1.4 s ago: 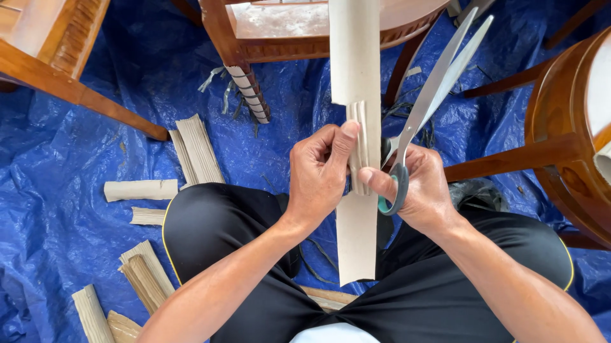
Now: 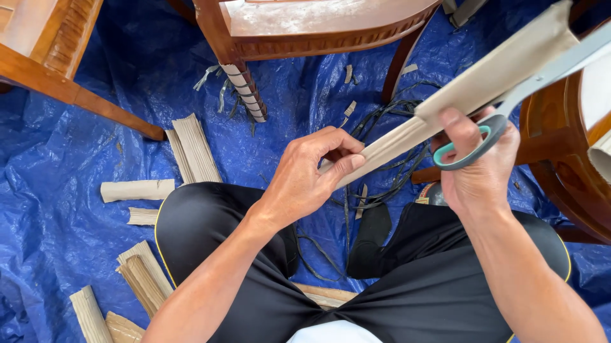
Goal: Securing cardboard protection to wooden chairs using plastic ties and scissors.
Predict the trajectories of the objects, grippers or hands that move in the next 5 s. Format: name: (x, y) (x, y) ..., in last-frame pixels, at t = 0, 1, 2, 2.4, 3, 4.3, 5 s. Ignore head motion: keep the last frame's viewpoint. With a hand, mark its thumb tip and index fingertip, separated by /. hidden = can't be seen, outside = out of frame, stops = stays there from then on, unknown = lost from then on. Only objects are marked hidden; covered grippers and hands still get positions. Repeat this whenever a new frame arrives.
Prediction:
long notched cardboard strip: (434, 116) (251, 71) (263, 57) (271, 61) (270, 69) (285, 75) (296, 76)
scissors with black and teal handles: (516, 95) (515, 118) (357, 136) (357, 141) (355, 144) (357, 149) (358, 150)
left hand: (363, 158)/(360, 155) (252, 73)/(260, 69) (279, 89)/(304, 83) (289, 94)/(310, 85) (286, 99)/(312, 97) (305, 113)/(318, 108) (316, 125)/(325, 112)
right hand: (449, 110)/(453, 106) (460, 128)/(484, 115) (352, 160)/(389, 147) (349, 166)/(381, 152) (350, 171)/(377, 158) (348, 182)/(372, 172) (349, 181)/(369, 170)

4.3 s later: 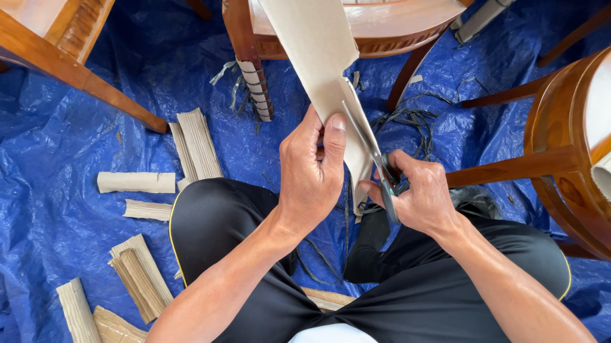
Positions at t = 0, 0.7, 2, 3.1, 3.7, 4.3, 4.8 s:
long notched cardboard strip: (325, 76) (334, 79) (356, 88) (362, 84) (356, 83) (315, 83) (374, 100)
scissors with black and teal handles: (375, 155) (376, 156) (382, 163) (385, 166) (384, 164) (477, 122) (441, 141)
left hand: (341, 116)/(351, 112) (349, 129)/(357, 117) (367, 151)/(373, 146) (370, 158)/(371, 159) (369, 157)/(374, 155) (342, 139)/(351, 133) (376, 171)/(382, 161)
right hand: (364, 187)/(388, 179) (365, 186)/(386, 177) (364, 187)/(377, 167) (367, 188)/(380, 164) (363, 189)/(379, 170) (413, 148)/(421, 121) (390, 161)/(397, 148)

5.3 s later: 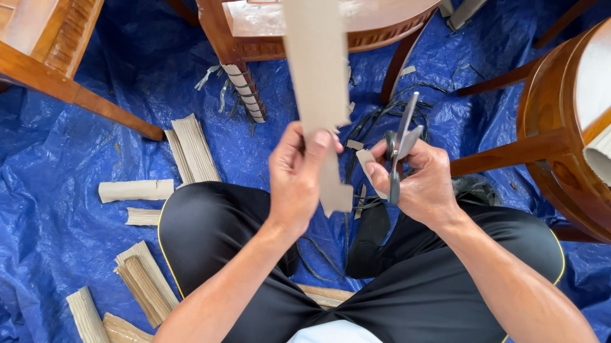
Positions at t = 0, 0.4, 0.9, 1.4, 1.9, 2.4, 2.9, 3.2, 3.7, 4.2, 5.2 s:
long notched cardboard strip: (320, 95) (250, 106) (251, 113) (241, 120) (249, 111) (300, 84) (379, 4) outside outside outside outside
scissors with black and teal handles: (400, 148) (404, 122) (414, 114) (400, 162) (376, 169) (380, 172) stops
small cardboard offcut: (368, 166) (324, 203) stops
left hand: (324, 135)/(329, 138) (270, 115)/(260, 95) (271, 115)/(255, 93) (223, 114)/(235, 90) (259, 110)/(254, 91) (302, 85)/(295, 69) (292, 14)/(298, 21) (277, 5)/(288, 20) outside/(315, 25) outside/(328, 19) (328, 10)/outside
right hand: (368, 165)/(375, 158) (377, 148)/(383, 132) (389, 139)/(399, 129) (390, 165)/(407, 168) (386, 183)/(392, 176) (365, 126)/(350, 117) outside/(465, 2) outside outside outside/(443, 1) outside

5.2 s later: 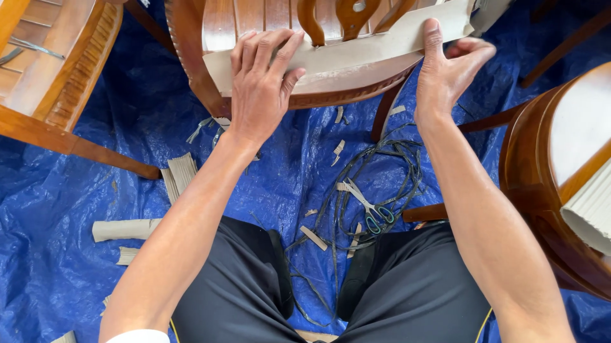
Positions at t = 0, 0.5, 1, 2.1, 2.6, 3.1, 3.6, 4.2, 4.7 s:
long notched cardboard strip: (339, 55) (337, 59) (343, 62) (334, 64) (344, 59) (339, 66) (338, 60) (343, 63) (317, 88)
left hand: (306, 71)/(300, 31) (311, 68)/(297, 39) (309, 78)/(277, 55) (260, 60)/(261, 57) (293, 52)/(295, 52) (262, 54)/(258, 65) (273, 76)/(263, 31) (268, 82)/(271, 44) unknown
right hand: (435, 21)/(450, 45) (395, 43)/(413, 11) (386, 60)/(403, 32) (381, 73)/(384, 40) (388, 50)/(394, 36) (407, 38)/(415, 27) (399, 62)/(419, 6) (413, 59)/(424, 25) (437, 100)/(422, 87)

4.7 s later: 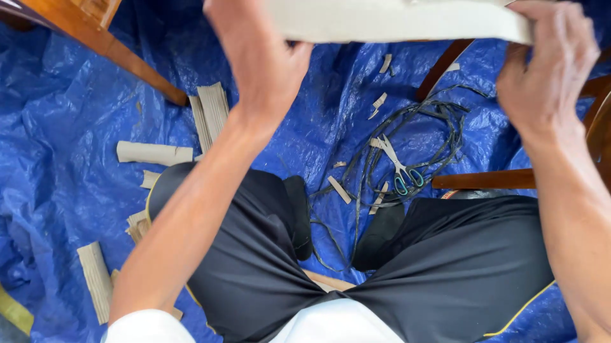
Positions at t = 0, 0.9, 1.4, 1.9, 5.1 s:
long notched cardboard strip: (391, 21) (192, 100) (130, 134) (135, 150) hidden
right hand: (532, 51)/(521, 31) (341, 169)/(348, 152) (315, 195)/(316, 196) (297, 186)/(301, 184) unknown

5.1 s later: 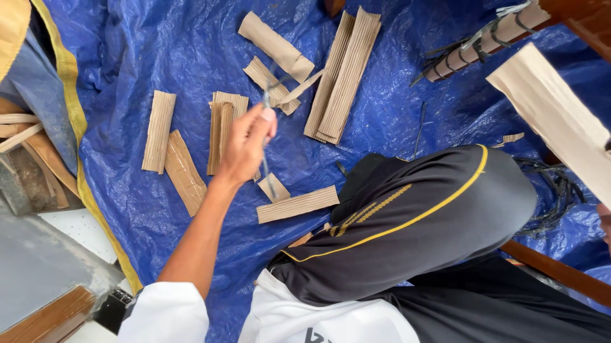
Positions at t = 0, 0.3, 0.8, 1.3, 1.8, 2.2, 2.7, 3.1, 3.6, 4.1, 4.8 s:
long notched cardboard strip: hidden (579, 135) outside outside outside outside outside outside outside outside outside
grey plastic tie strip: (266, 119) (363, 88) (369, 121) outside outside outside outside outside outside outside outside
left hand: (271, 114)/(273, 135) (359, 105)/(348, 122) (381, 120)/(371, 124) outside outside outside outside outside outside outside outside

